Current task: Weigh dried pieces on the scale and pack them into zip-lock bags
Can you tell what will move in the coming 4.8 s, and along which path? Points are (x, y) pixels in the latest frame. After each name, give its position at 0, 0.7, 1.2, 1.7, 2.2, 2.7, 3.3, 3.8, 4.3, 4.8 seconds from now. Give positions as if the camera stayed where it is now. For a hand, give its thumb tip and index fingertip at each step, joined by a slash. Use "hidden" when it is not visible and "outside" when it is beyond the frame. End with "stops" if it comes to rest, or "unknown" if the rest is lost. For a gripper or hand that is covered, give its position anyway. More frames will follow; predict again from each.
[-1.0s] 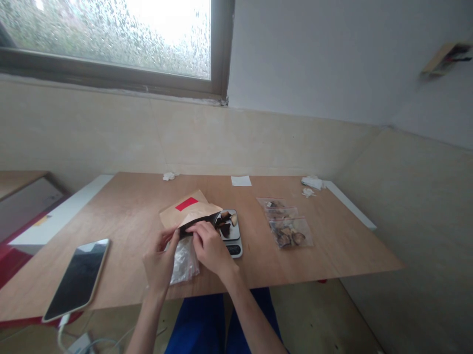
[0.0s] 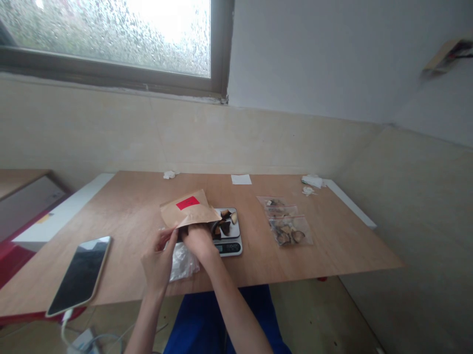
brown paper pouch with red label: (189, 210) (189, 209) (188, 212) (188, 211) (188, 211) (187, 210) (187, 209) (180, 189) stops
tan dried piece: hidden (188, 230) (221, 226) (237, 229) stops
left hand: (178, 232)/(176, 230) (177, 230)/(176, 227) (175, 229)/(173, 227) (175, 228)/(174, 227) (173, 229)/(172, 227) (167, 227)/(166, 226) (166, 221)/(164, 220) (148, 179)/(150, 177) (186, 235)/(184, 233) (187, 238)/(185, 233)
right hand: (180, 228)/(183, 218) (187, 232)/(191, 226) (225, 230)/(230, 223) (239, 229)/(244, 228) (241, 226)/(241, 225) (219, 211)/(213, 211) (232, 218)/(219, 215) (249, 229)/(238, 228) (252, 232)/(242, 230) (243, 235)/(234, 226)

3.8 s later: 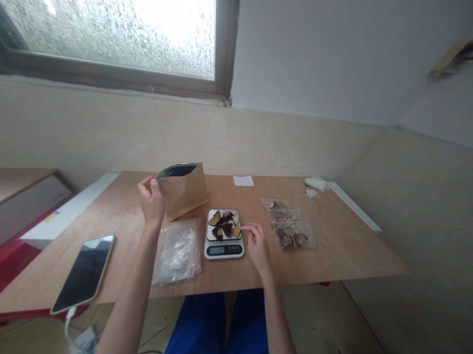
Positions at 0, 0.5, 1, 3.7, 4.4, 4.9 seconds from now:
brown paper pouch with red label: (183, 190) (182, 187) (182, 187) (195, 209) (195, 210) (191, 211)
thin dark dried piece: hidden hidden hidden hidden (213, 225) (237, 212)
left hand: (152, 180)/(153, 177) (188, 236)/(186, 234) (189, 239)/(187, 234) (191, 227)/(191, 222) (188, 225)/(187, 220) (176, 222)/(174, 219)
right hand: (251, 231)/(240, 229) (254, 234)/(244, 232) (245, 237)/(236, 228) (188, 213)/(185, 211) (219, 222)/(217, 222) (241, 216)/(240, 215)

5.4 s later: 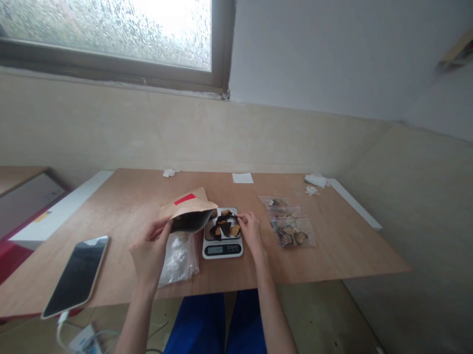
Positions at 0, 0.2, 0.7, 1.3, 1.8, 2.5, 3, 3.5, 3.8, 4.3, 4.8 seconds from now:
brown paper pouch with red label: (188, 209) (188, 209) (183, 193) (180, 186) stops
pale cream dried piece: hidden (234, 219) (254, 222) (254, 222) (254, 222) (254, 222) (254, 222) (253, 224) (253, 225) (233, 228) (233, 229)
tan dried piece: (234, 230) (234, 230) (234, 230) (234, 230) (234, 230) (246, 234) (262, 233) stops
thin dark dried piece: (234, 217) (231, 218) (224, 222) stops
left hand: (172, 222)/(169, 219) (170, 222)/(169, 219) (156, 188)/(147, 182) (179, 235)/(178, 233) (189, 248)/(187, 252) stops
right hand: (240, 219)/(237, 219) (237, 221)/(231, 220) (256, 229)/(250, 228) (254, 231)/(248, 229) (246, 230)/(243, 225) (242, 231)/(242, 229) (261, 233)/(260, 228) (253, 228)/(248, 222) (249, 226)/(249, 221) (240, 224)/(237, 222) (254, 227)/(249, 226)

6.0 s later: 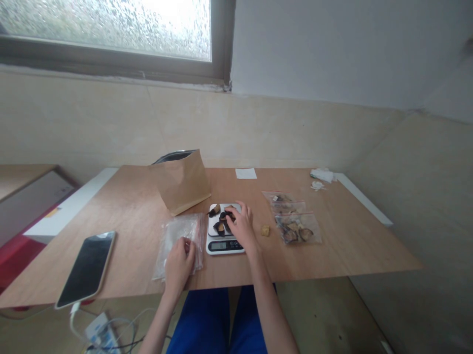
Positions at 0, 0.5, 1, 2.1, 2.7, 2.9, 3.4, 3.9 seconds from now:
tan dried piece: (266, 231) (266, 231) (266, 231) (263, 227) (219, 213) stops
thin dark dried piece: (225, 216) (225, 217) (230, 203) (255, 217) stops
right hand: (229, 216)/(226, 211) (221, 219)/(222, 215) (232, 207)/(230, 208) (262, 229)/(257, 220) (229, 213)/(222, 211) (241, 222)/(234, 221) (257, 236)/(251, 236) (256, 237)/(251, 238)

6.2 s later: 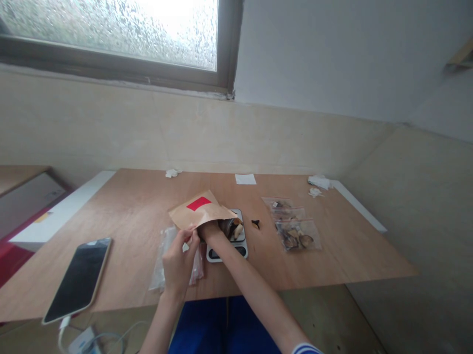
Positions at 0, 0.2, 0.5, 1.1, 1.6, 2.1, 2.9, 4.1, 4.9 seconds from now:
brown paper pouch with red label: (200, 211) (201, 212) (200, 210) (188, 191) (186, 187) stops
thin dark dried piece: (256, 223) (256, 223) (256, 223) (256, 223) (256, 223) (256, 223) (256, 223) (245, 218) (217, 231)
rounded dark and tan dried piece: hidden hidden hidden (250, 227) (255, 232) (259, 235) (258, 234) hidden (258, 235)
dark dried piece with tan center: (221, 235) (221, 235) (221, 235) (221, 235) (221, 235) (221, 236) (185, 260) (193, 258) (216, 262)
left hand: (196, 235)/(196, 233) (196, 235)/(195, 233) (192, 231)/(189, 231) (160, 189)/(159, 183) (213, 232)/(215, 226) (227, 243)/(223, 230) (193, 269)/(179, 255) (199, 269)/(187, 256) (219, 277)/(210, 262)

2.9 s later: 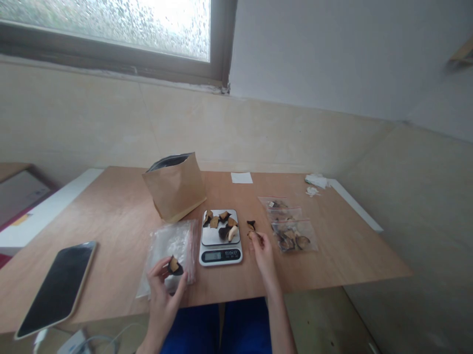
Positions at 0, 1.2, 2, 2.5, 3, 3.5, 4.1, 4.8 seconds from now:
thin dark dried piece: (251, 224) (240, 219) (209, 234) stops
rounded dark and tan dried piece: (253, 236) hidden (253, 238) (253, 238) (242, 212) stops
dark dried piece with tan center: (175, 265) (183, 263) (207, 269) (254, 250) (247, 219) stops
clear zip-lock bag: (170, 251) (170, 251) (170, 251) (170, 251) (170, 251) (168, 254) (172, 261) (173, 249)
left hand: (184, 274)/(169, 259) (190, 274)/(178, 261) (211, 283)/(201, 267) (208, 284)/(204, 269) (184, 259)/(183, 248) (186, 246)/(185, 254) (198, 259)/(197, 262) (177, 240)/(174, 242)
right hand: (253, 234)/(252, 234) (242, 224)/(239, 223) (219, 260)/(216, 249) (255, 250)/(257, 247) (251, 218)/(250, 218) (229, 257)/(221, 256) (195, 248)/(196, 249) (224, 240)/(220, 241)

